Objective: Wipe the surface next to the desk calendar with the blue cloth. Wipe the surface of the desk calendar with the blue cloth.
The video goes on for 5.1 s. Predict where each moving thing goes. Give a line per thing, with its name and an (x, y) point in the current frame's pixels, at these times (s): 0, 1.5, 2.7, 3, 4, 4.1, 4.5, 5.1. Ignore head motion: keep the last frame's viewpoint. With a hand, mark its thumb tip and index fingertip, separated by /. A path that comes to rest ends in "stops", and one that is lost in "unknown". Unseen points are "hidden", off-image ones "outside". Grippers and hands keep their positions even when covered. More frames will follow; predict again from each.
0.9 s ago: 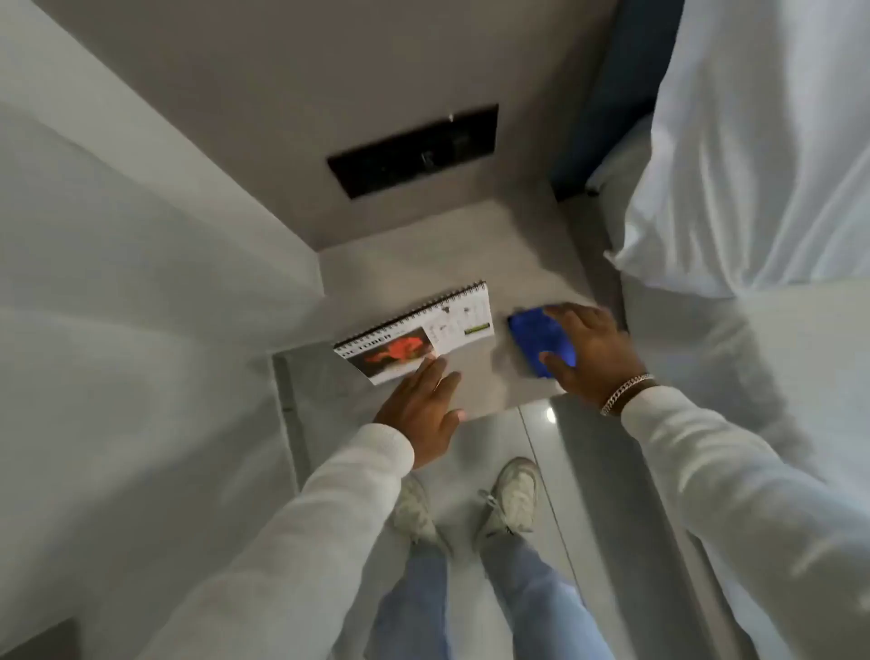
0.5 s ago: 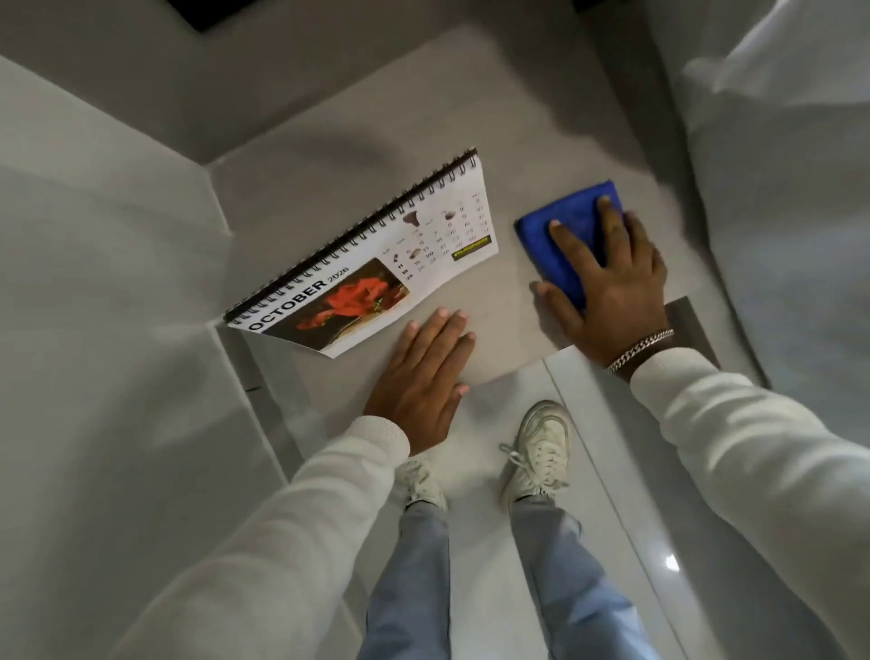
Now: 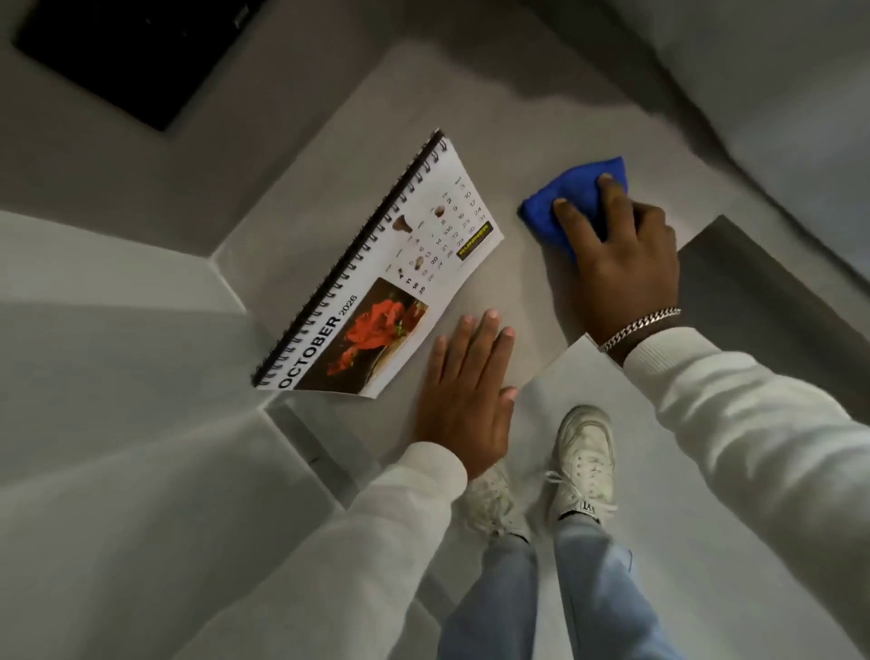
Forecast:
blue cloth: (576, 204) (450, 234) (419, 269) (429, 237) (392, 293) (408, 262) (467, 195) (503, 136)
spiral-bound desk calendar: (382, 280) (383, 270) (396, 262) (395, 259) (401, 254) (400, 252) (379, 257) (383, 263)
left hand: (511, 391)/(504, 333) (389, 327)/(364, 204) (389, 328)/(373, 205) (389, 326)/(372, 204) (391, 330)/(378, 209) (391, 330)/(378, 210) (390, 327)/(372, 212) (389, 315)/(362, 213)
right hand: (574, 240)/(576, 199) (426, 255)/(467, 197) (385, 304)/(423, 248) (396, 269)/(428, 216) (349, 344)/(389, 285) (356, 309)/(408, 250) (420, 238)/(480, 172) (531, 206)/(493, 143)

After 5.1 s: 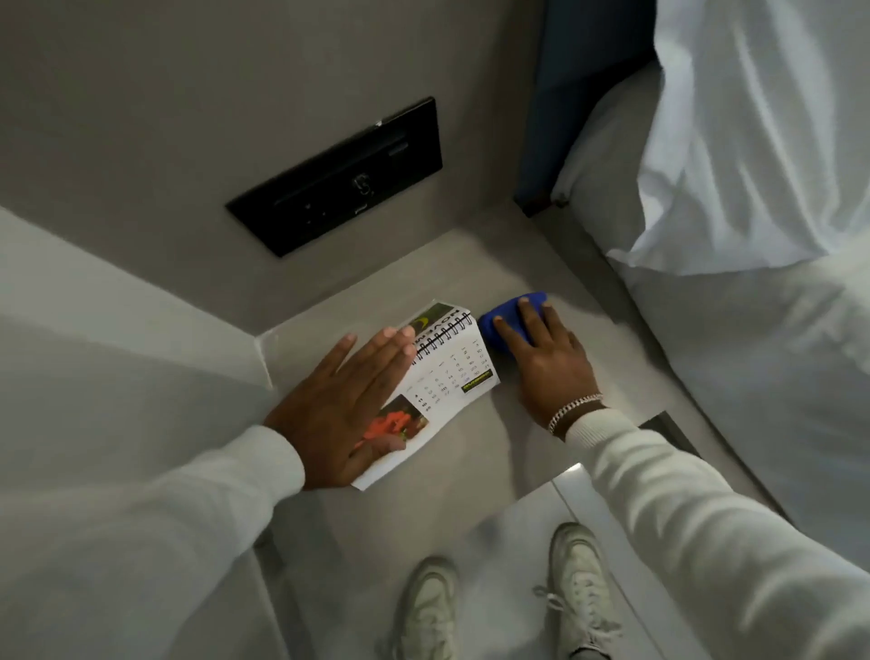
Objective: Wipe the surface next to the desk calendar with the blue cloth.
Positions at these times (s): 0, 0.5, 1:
blue cloth: (514, 321) (561, 381) (566, 382)
spiral-bound desk calendar: (412, 392) (406, 405) (393, 412)
left hand: (405, 432)/(405, 351) (360, 431)/(305, 368) (248, 459)/(295, 434)
right hand: (524, 369)/(505, 319) (533, 444)/(531, 372) (481, 384)/(464, 335)

